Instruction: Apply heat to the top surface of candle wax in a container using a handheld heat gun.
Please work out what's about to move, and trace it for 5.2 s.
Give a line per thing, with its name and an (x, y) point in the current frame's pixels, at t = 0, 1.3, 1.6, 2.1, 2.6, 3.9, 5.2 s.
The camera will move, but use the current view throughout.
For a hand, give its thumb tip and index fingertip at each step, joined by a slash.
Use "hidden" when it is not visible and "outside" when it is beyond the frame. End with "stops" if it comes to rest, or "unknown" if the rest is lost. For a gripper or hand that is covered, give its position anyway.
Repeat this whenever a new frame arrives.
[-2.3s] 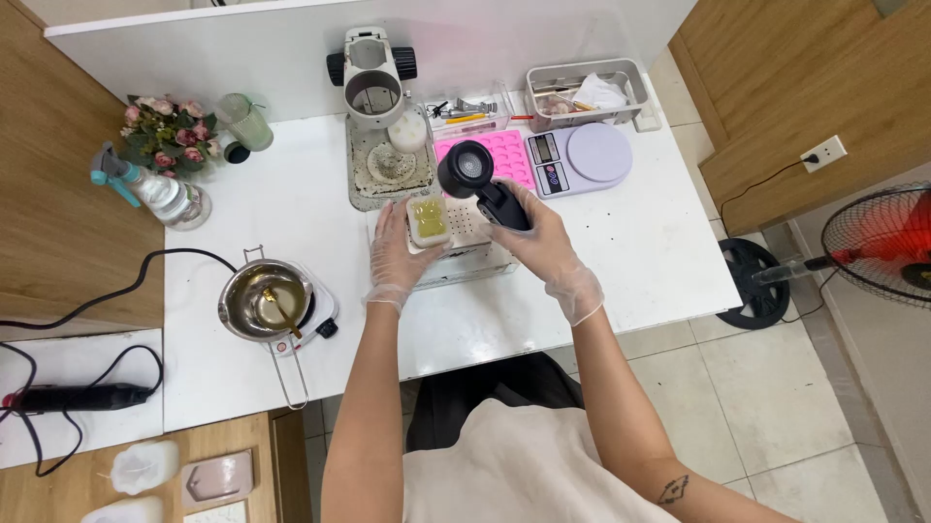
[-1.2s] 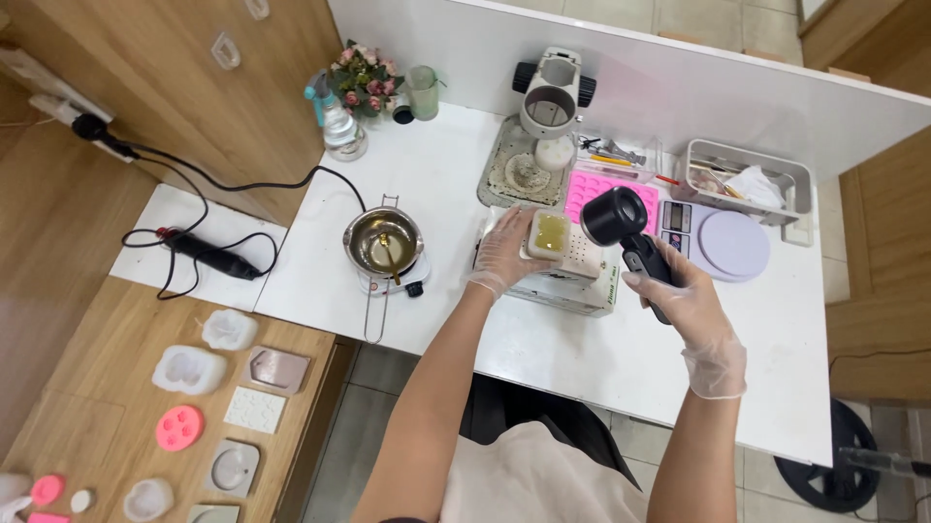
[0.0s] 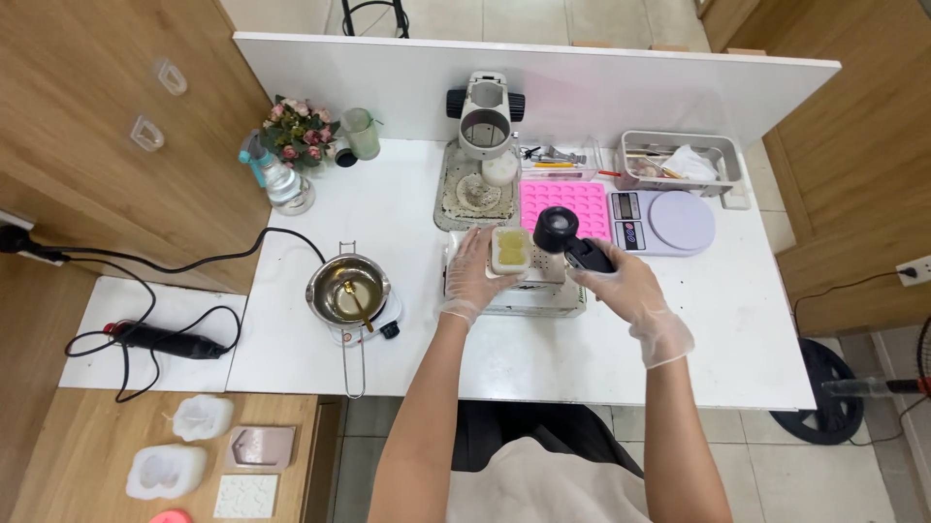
black handheld blower (heat gun): (569, 243) (552, 245) (570, 257) (572, 235) (589, 233) (613, 232) (612, 235)
right hand: (572, 279)/(591, 245) (560, 286)/(573, 245) (576, 293)/(592, 256) (568, 274)/(590, 237) (583, 271)/(608, 236) (607, 268)/(628, 238) (605, 270)/(627, 236)

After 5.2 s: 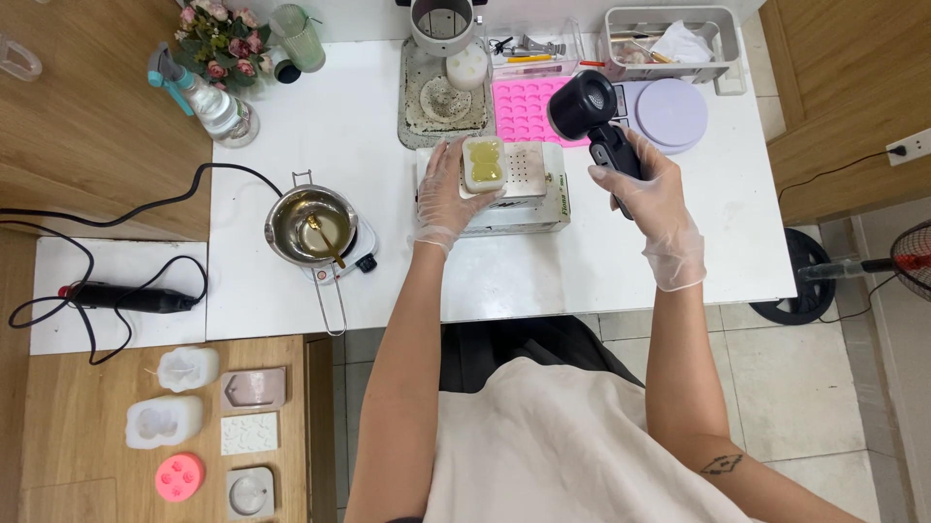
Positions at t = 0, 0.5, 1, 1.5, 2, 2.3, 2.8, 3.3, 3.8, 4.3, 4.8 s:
black handheld blower (heat gun): (599, 132) (596, 131) (592, 131) (588, 133) (588, 133) (587, 133) (586, 134) (582, 136) (565, 139) (564, 146) (579, 146)
right hand: (592, 176)/(616, 132) (589, 178)/(615, 132) (586, 177)/(609, 134) (582, 180)/(607, 133) (583, 178)/(608, 132) (582, 179)/(606, 133) (581, 181)/(605, 134) (579, 181)/(602, 135) (562, 184)/(589, 138) (562, 189)/(589, 144) (570, 189)/(596, 146)

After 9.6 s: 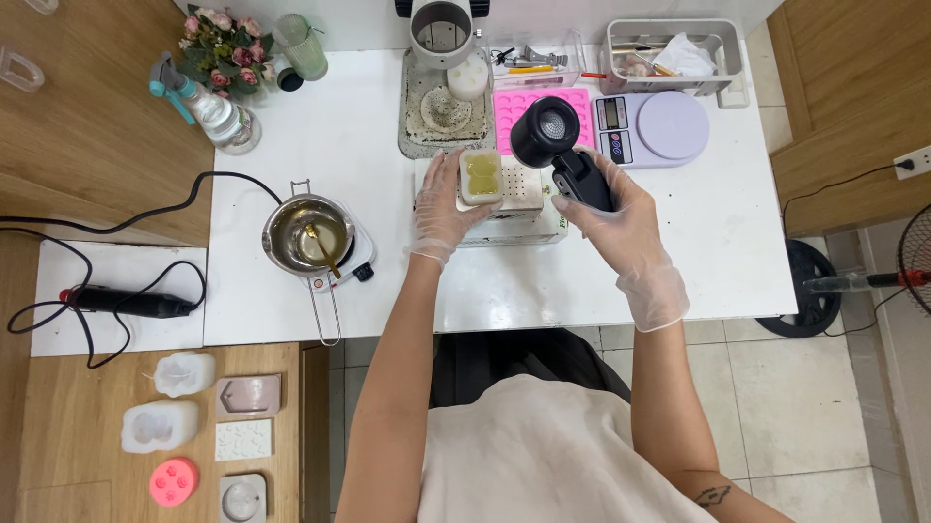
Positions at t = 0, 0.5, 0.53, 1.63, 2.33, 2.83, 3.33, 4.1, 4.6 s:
black handheld blower (heat gun): (561, 155) (567, 154) (567, 154) (569, 154) (562, 155) (553, 152) (435, 251) stops
right hand: (554, 203)/(586, 152) (555, 201)/(587, 151) (555, 201)/(587, 152) (559, 202)/(590, 152) (556, 202)/(585, 153) (548, 196)/(575, 147) (436, 291)/(458, 223) (448, 292)/(454, 239) (453, 293)/(458, 239)

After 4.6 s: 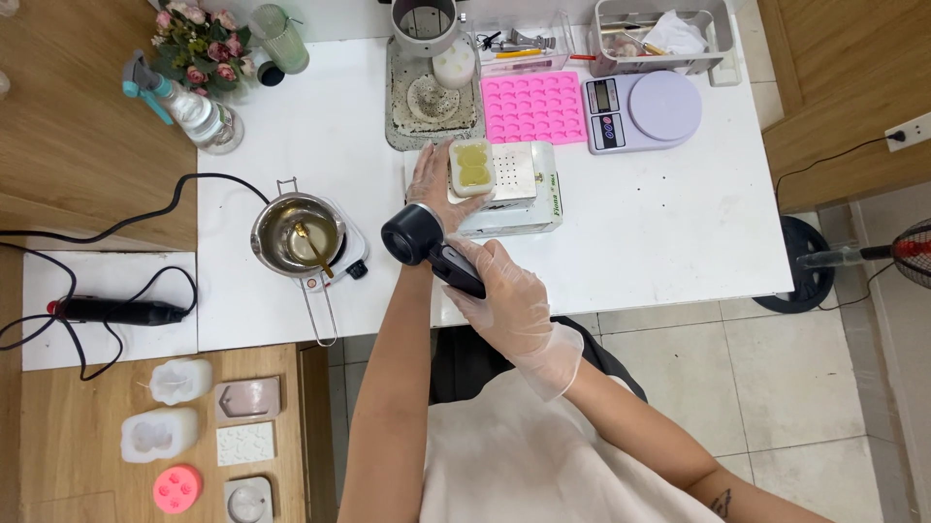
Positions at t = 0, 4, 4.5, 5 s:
black handheld blower (heat gun): (433, 250) (454, 234) stops
right hand: (449, 293)/(451, 237) (483, 254)/(470, 224) (479, 254)/(474, 227) (482, 263)/(473, 228)

